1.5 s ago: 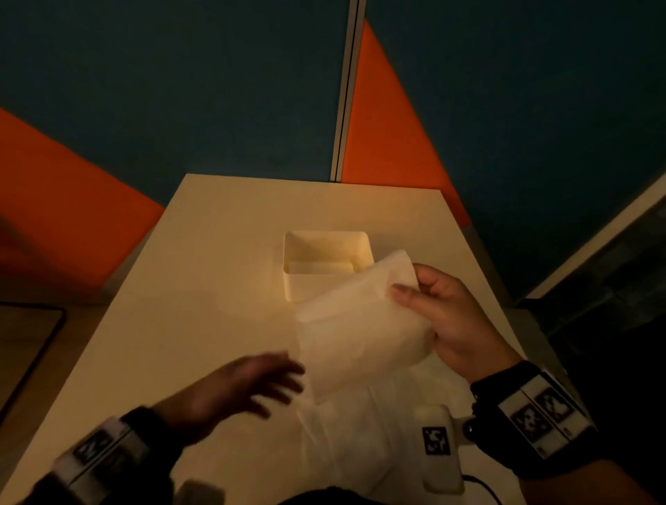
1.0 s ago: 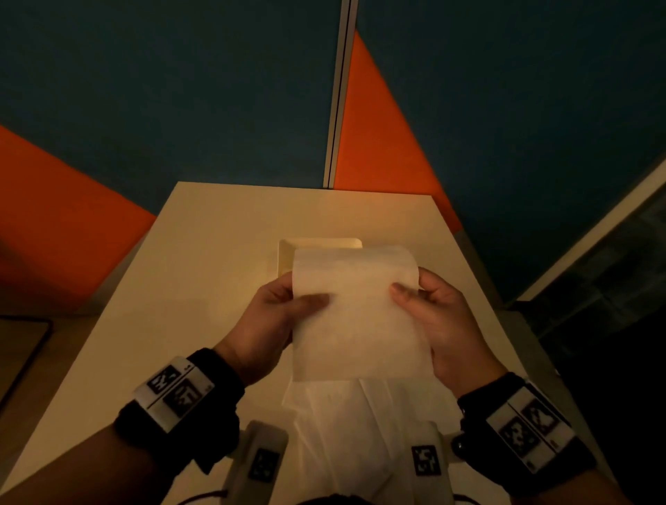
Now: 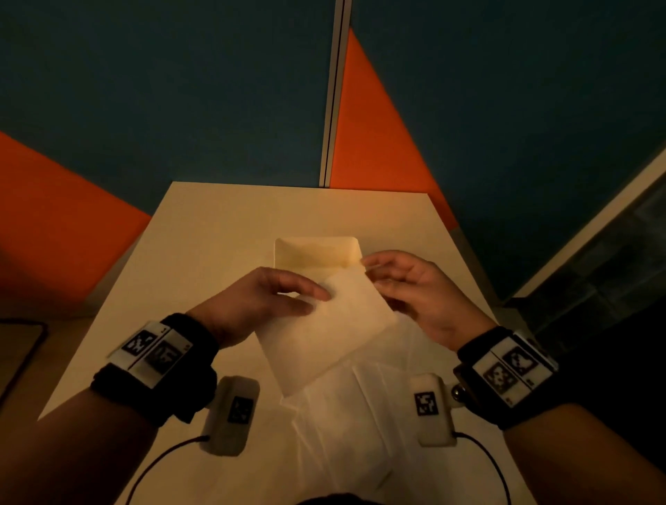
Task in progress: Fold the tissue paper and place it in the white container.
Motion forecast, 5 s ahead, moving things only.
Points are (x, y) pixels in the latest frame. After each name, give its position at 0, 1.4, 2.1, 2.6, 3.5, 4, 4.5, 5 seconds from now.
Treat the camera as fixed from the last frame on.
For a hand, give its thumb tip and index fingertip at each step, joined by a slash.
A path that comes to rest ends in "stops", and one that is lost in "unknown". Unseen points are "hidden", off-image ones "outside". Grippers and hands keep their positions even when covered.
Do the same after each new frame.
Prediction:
white tissue sheet: (326, 329) (244, 342) (244, 342) (244, 342) (244, 342) (244, 342) hidden hidden
white tissue sheet: hidden (402, 354) (348, 288) (351, 318) (364, 341) (256, 335) (249, 351) (250, 360)
left hand: (310, 307)/(328, 295) (246, 358)/(243, 341) (328, 288)/(348, 303) (317, 282)/(339, 287) (346, 321)/(364, 315) (247, 335)/(245, 314) (235, 359)/(230, 340) (231, 368)/(226, 348)
right hand: (375, 284)/(362, 267) (415, 324)/(415, 339) (335, 306)/(320, 301) (383, 298)/(375, 277) (387, 301)/(379, 299) (423, 390)/(407, 343) (418, 391)/(407, 345) (419, 382)/(414, 360)

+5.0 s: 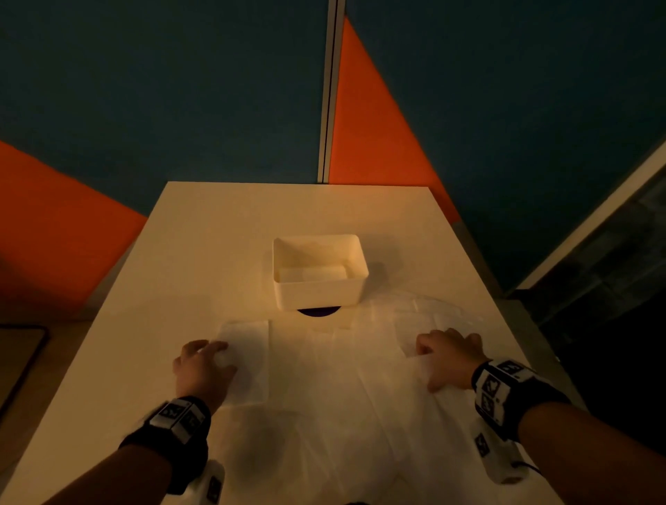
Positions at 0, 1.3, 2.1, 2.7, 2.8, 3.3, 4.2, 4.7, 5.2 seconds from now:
white tissue sheet: (408, 401) (364, 286) (298, 326) (250, 357) (250, 357) (254, 369) stops
white tissue sheet: hidden hidden hidden (398, 363) (398, 363) (393, 372) (347, 294) (379, 330) (301, 318)
left hand: (232, 372)/(226, 352) (321, 285)/(336, 276) (282, 314)/(292, 302) (235, 365)/(239, 338) (233, 367)/(238, 340) (259, 353)/(252, 328) (326, 278)/(332, 279) (317, 285)/(341, 301) (289, 316)/(295, 303)
right hand: (424, 383)/(418, 360) (388, 289)/(376, 267) (402, 329)/(402, 331) (402, 374)/(407, 359) (399, 376)/(407, 361) (392, 359)/(402, 358) (383, 296)/(378, 274) (396, 287)/(387, 288) (422, 319)/(418, 297)

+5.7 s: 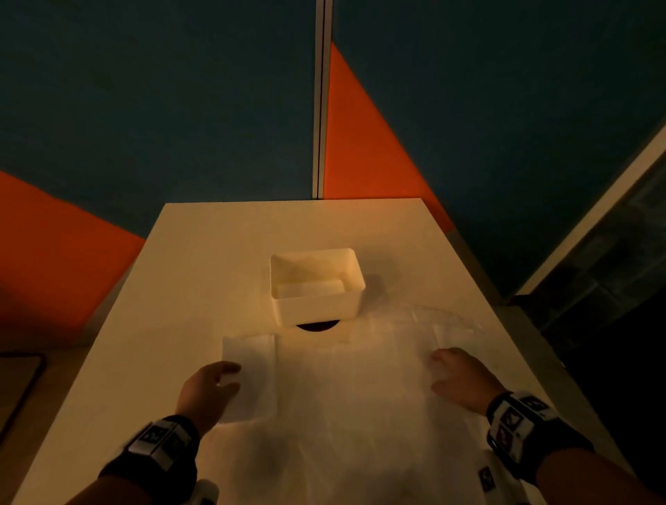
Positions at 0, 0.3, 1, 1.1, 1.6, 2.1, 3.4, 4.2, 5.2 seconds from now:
white tissue sheet: (418, 370) (418, 370) (423, 350) (414, 330) (338, 313) (341, 312) (258, 370) (249, 378) hidden
white tissue sheet: hidden hidden hidden hidden hidden hidden (430, 376) (426, 375) (348, 335)
left hand: (235, 387)/(239, 371) (231, 390)/(242, 371) (285, 364)/(277, 326) (314, 355)/(315, 330) (333, 309)/(347, 300) (319, 306)/(339, 295) (256, 376)/(254, 349) (234, 386)/(238, 363) (338, 318)/(337, 317)
right hand: (430, 384)/(430, 353) (443, 406)/(428, 355) (446, 336)/(440, 340) (427, 326)/(421, 338) (349, 299)/(325, 298) (374, 310)/(363, 290) (460, 358)/(462, 370) (442, 360)/(449, 367) (387, 276)/(378, 280)

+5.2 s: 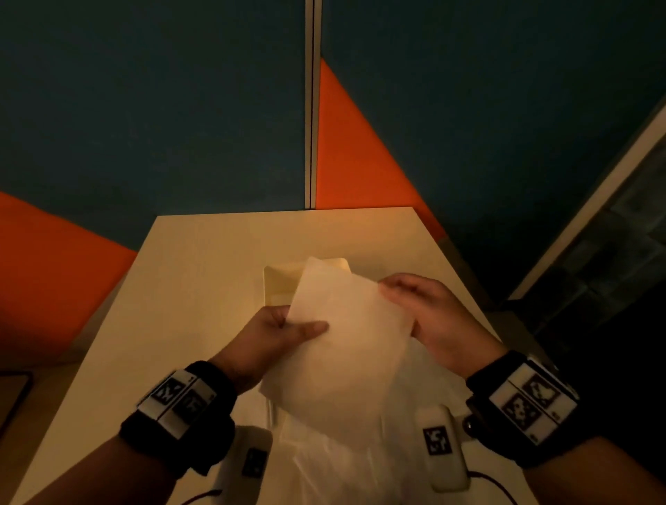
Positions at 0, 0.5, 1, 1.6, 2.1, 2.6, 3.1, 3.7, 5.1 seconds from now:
white tissue sheet: (339, 349) (349, 326) (344, 391) (247, 384) (241, 391) (238, 384) (238, 384) (238, 384) hidden
white tissue sheet: hidden hidden hidden hidden hidden (463, 418) (423, 369) (350, 331) (333, 375)
left hand: (332, 329)/(330, 328) (315, 316)/(322, 309) (336, 349)/(349, 342) (234, 378)/(243, 359) (230, 401)/(233, 378) (227, 402)/(229, 378) (234, 398)/(230, 379) (308, 314)/(338, 326) (320, 356)/(339, 342)
right hand: (379, 286)/(370, 290) (377, 322)/(367, 306) (361, 332)/(358, 342) (449, 385)/(431, 355) (450, 411)/(440, 384) (481, 431)/(475, 415) (442, 358)/(440, 351) (371, 299)/(359, 290) (376, 326)/(361, 316)

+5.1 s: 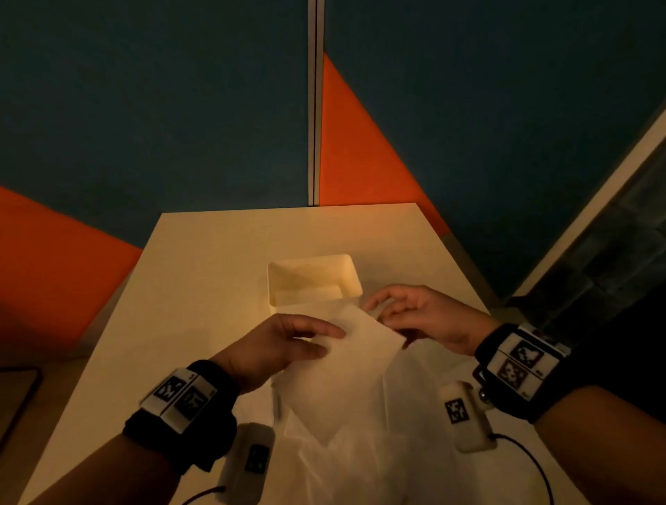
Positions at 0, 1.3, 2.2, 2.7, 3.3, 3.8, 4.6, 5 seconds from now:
white tissue sheet: (337, 370) (247, 385) (237, 359) hidden hidden hidden hidden hidden
white tissue sheet: hidden (428, 401) (356, 305) (343, 327) (330, 416) (244, 394) (243, 389) (247, 422)
white tissue sheet: hidden hidden hidden hidden hidden (412, 398) (414, 392) (391, 363)
left hand: (324, 352)/(343, 338) (236, 384)/(233, 366) (336, 304)/(341, 305) (304, 302)/(319, 295) (324, 370)/(343, 362) (248, 393)/(248, 371) (224, 395)/(235, 374) (266, 380)/(252, 354)
right hand: (380, 322)/(364, 312) (441, 390)/(434, 379) (385, 289)/(379, 273) (379, 311)/(372, 295) (363, 349)/(349, 338) (440, 372)/(442, 382) (419, 375)/(427, 381) (402, 340)/(412, 343)

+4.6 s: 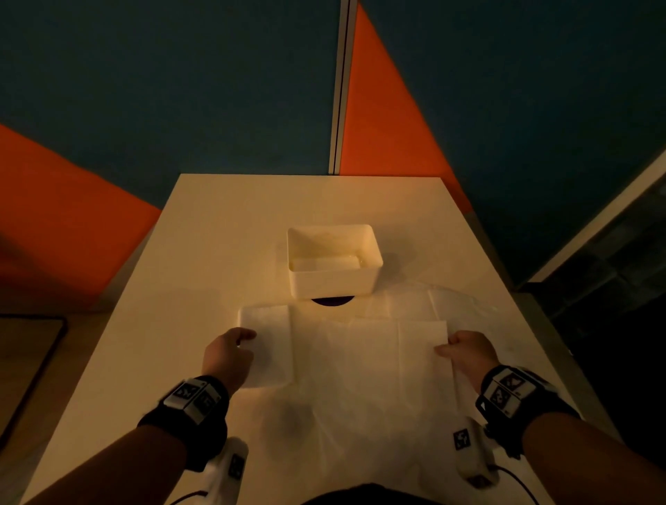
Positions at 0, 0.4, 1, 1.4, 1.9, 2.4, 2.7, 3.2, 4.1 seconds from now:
white tissue sheet: (266, 346) (272, 376) (272, 376) (272, 376) (272, 376) (272, 376) (272, 376) hidden hidden
white tissue sheet: (428, 364) (410, 334) (376, 331) (368, 290) (391, 329) (346, 337) (284, 338) (270, 351) (276, 357)
white tissue sheet: hidden hidden hidden hidden hidden hidden hidden (437, 391) (438, 367)
left hand: (242, 353)/(253, 334) (284, 342)/(270, 316) (357, 308)/(355, 304) (343, 269)/(347, 276) (345, 300)/(365, 305) (328, 326)/(347, 307) (273, 341)/(275, 314) (246, 361)/(249, 339) (278, 338)/(272, 309)
right hand: (435, 349)/(442, 354) (422, 313)/(433, 316) (386, 275)/(384, 270) (397, 294)/(387, 271) (408, 303)/(413, 308) (423, 308)/(407, 291) (474, 371)/(451, 357) (465, 394)/(450, 372) (441, 347)/(440, 343)

